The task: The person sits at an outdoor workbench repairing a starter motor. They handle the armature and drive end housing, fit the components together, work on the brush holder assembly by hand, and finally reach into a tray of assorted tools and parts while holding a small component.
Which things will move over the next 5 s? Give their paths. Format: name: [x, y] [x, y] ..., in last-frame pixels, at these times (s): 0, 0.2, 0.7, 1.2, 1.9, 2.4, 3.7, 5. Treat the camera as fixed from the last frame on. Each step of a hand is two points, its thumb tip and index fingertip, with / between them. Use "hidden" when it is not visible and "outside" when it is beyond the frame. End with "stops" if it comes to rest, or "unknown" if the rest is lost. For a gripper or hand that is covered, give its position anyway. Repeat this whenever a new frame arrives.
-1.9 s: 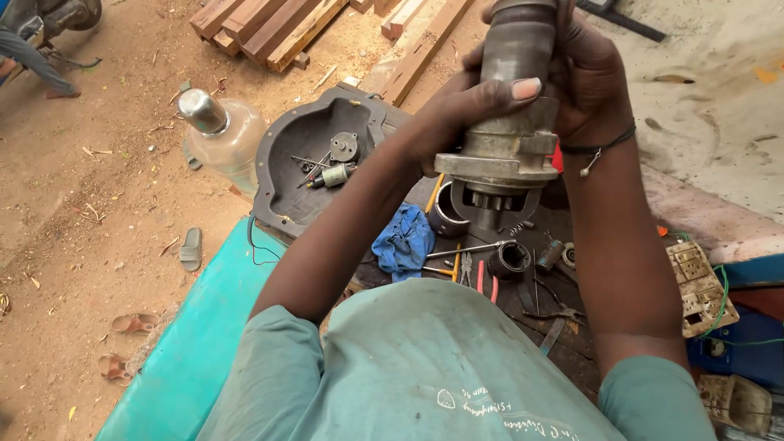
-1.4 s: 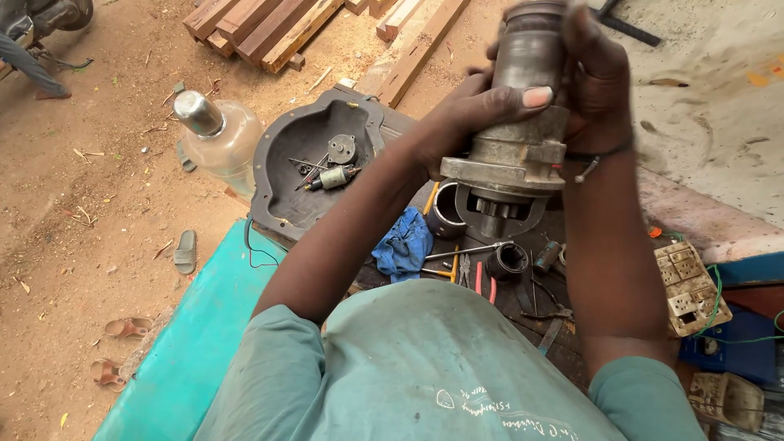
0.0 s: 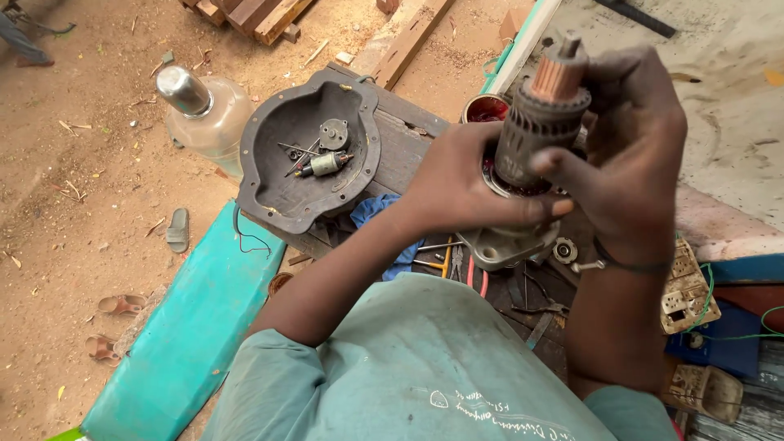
armature with copper commutator: [543, 120] [540, 111] [550, 134] [542, 94] [470, 178] [457, 183] [455, 192] [455, 192]
metal drive end housing: [508, 227] [507, 221] [508, 218] [504, 203] [453, 191] [443, 195] [437, 200] [437, 200]
black cylindrical field casing: hidden hidden hidden hidden hidden hidden [448, 270] [284, 211]
left hand: [557, 220]/[545, 166] [551, 215]/[528, 163] [544, 215]/[525, 134] [546, 193]/[520, 112] [481, 206]/[467, 162] [471, 216]/[455, 171] [430, 254]/[438, 246] [272, 192]/[291, 200]
right hand: [533, 154]/[585, 97] [569, 146]/[557, 71] [544, 170]/[558, 94] [561, 137]/[568, 79] [485, 196]/[484, 173] [472, 198]/[472, 181] [429, 291]/[438, 231] [327, 188]/[323, 162]

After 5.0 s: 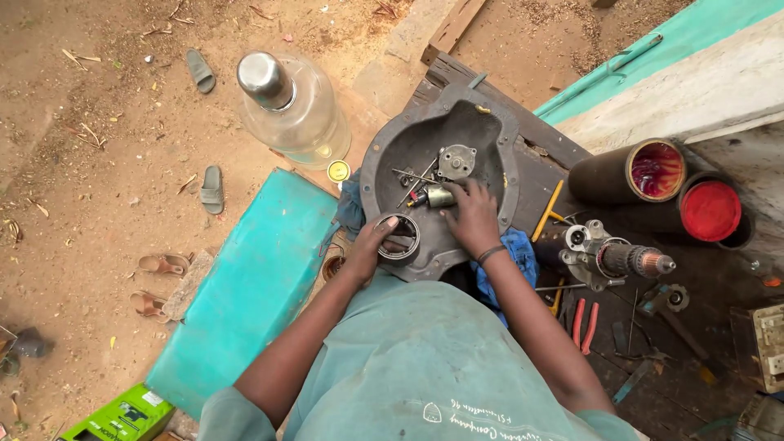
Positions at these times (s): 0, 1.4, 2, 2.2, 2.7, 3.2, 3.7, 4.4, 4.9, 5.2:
black cylindrical field casing: [397, 238] [429, 237] [431, 225] [430, 203] stops
round brush holder plate: hidden hidden [409, 174] hidden hidden hidden hidden [416, 147] [410, 162] [461, 198]
carbon brushes with red terminal lead: hidden [460, 179] [493, 234] [502, 246] [523, 247] [553, 246] [544, 244] [532, 244] [509, 255] [515, 269]
left hand: [393, 224]/[406, 225] [434, 243]/[427, 214] [442, 229]/[438, 209] [426, 176]/[422, 160] [446, 164]/[441, 145] [434, 165]/[425, 148] [434, 169]/[430, 153] [424, 155]/[420, 150] [414, 171]/[404, 159] [443, 210]/[445, 174]
right hand: [447, 212]/[447, 183] [450, 175]/[447, 169] [507, 238]/[504, 234] [515, 250]/[513, 245] [534, 262]/[534, 255] [561, 265]/[563, 268] [554, 265]/[556, 268] [552, 264]/[551, 263] [518, 261]/[525, 264] [529, 267]/[513, 258]

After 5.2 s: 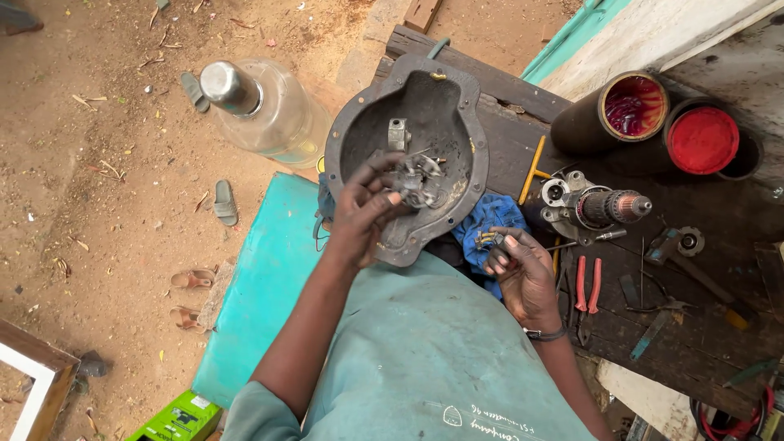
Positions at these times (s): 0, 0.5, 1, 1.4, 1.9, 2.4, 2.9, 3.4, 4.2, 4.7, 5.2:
round brush holder plate: [410, 181] [541, 278] [620, 321] [653, 341] [632, 343] [637, 351] [637, 350] [630, 347] [593, 361] [579, 367] [584, 365]
carbon brushes with red terminal lead: [496, 243] [569, 292] [635, 343] [624, 341] [641, 346] [655, 353] [658, 355] [673, 372] [628, 359] [605, 355] [599, 354]
left hand: [397, 196]/[399, 159] [507, 263]/[530, 242] [580, 315]/[594, 281] [616, 345]/[625, 301] [610, 337]/[599, 307] [632, 347]/[634, 313] [631, 348]/[641, 308] [618, 349]/[634, 313] [598, 338]/[586, 333] [578, 348]/[574, 336] [573, 347]/[577, 337]
right hand: [509, 239]/[493, 232] [574, 309]/[574, 282] [639, 359]/[631, 337] [627, 359]/[629, 339] [640, 357]/[644, 341] [660, 365]/[668, 351] [671, 372]/[668, 346] [688, 398]/[648, 350] [594, 355]/[617, 336] [579, 362]/[591, 338] [598, 361]/[597, 336]

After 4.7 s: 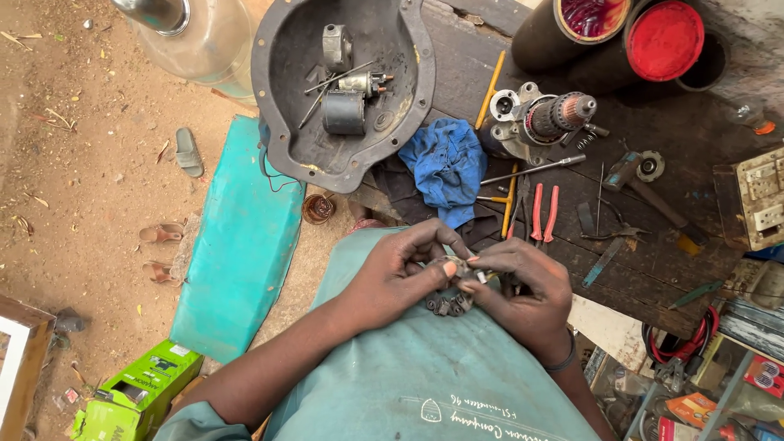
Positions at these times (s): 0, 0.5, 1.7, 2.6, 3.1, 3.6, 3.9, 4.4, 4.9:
round brush holder plate: [451, 288] [450, 284] [458, 288] [469, 292] [472, 290] [477, 293] [476, 291] [470, 289] [466, 290]
carbon brushes with red terminal lead: [488, 277] [488, 278] [485, 298] [491, 302] [488, 292] [498, 310] [502, 301] [491, 297] [490, 289]
left hand: [455, 270]/[459, 260] [446, 268]/[458, 259] [468, 274]/[480, 263] [476, 302]/[495, 274] [477, 298]/[501, 262] [486, 305]/[503, 268] [482, 300]/[499, 262] [477, 304]/[495, 261] [477, 308]/[488, 264]
right hand: [461, 286]/[475, 260] [485, 285]/[487, 260] [491, 306]/[500, 302] [502, 307]/[510, 300] [495, 295]/[502, 281] [503, 307]/[502, 289] [502, 314]/[500, 291] [491, 298]/[497, 285] [486, 302]/[496, 290]

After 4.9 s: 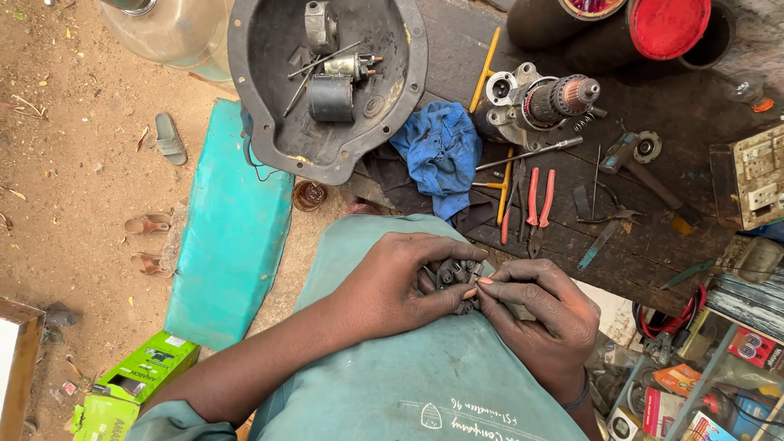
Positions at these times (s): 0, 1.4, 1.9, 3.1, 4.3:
carbon brushes with red terminal lead: [481, 279] [484, 278] [495, 280] [509, 245] [490, 243]
right hand: [477, 293]/[487, 280] [488, 293]/[500, 274] [485, 292]/[504, 260] [501, 282]/[492, 265] [478, 284]/[485, 272]

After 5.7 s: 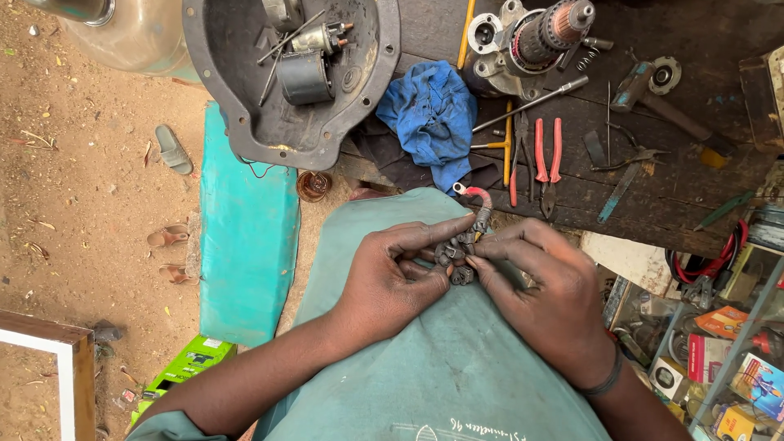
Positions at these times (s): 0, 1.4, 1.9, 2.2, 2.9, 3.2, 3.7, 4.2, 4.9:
round brush holder plate: [456, 255] [469, 240] [467, 234] [469, 242] [466, 232] [467, 231] [472, 225] [472, 211] [483, 215]
carbon brushes with red terminal lead: [481, 213] [489, 202] [494, 197] [492, 223] [485, 234] [485, 233] [490, 225] [570, 188] [579, 198]
left hand: [442, 278]/[472, 216] [460, 260]/[483, 202] [456, 251]/[484, 193] [454, 258]/[488, 208] [455, 234]/[466, 204] [450, 234]/[461, 205] [454, 228]/[463, 201] [461, 230]/[467, 196] [476, 241]/[484, 204]
right hand: [477, 264]/[483, 244] [481, 245]/[490, 230] [481, 235]/[492, 218] [481, 252]/[490, 202] [463, 240]/[493, 219] [463, 241]/[487, 204] [469, 237]/[492, 198] [482, 231]/[492, 219] [496, 251]/[494, 241]

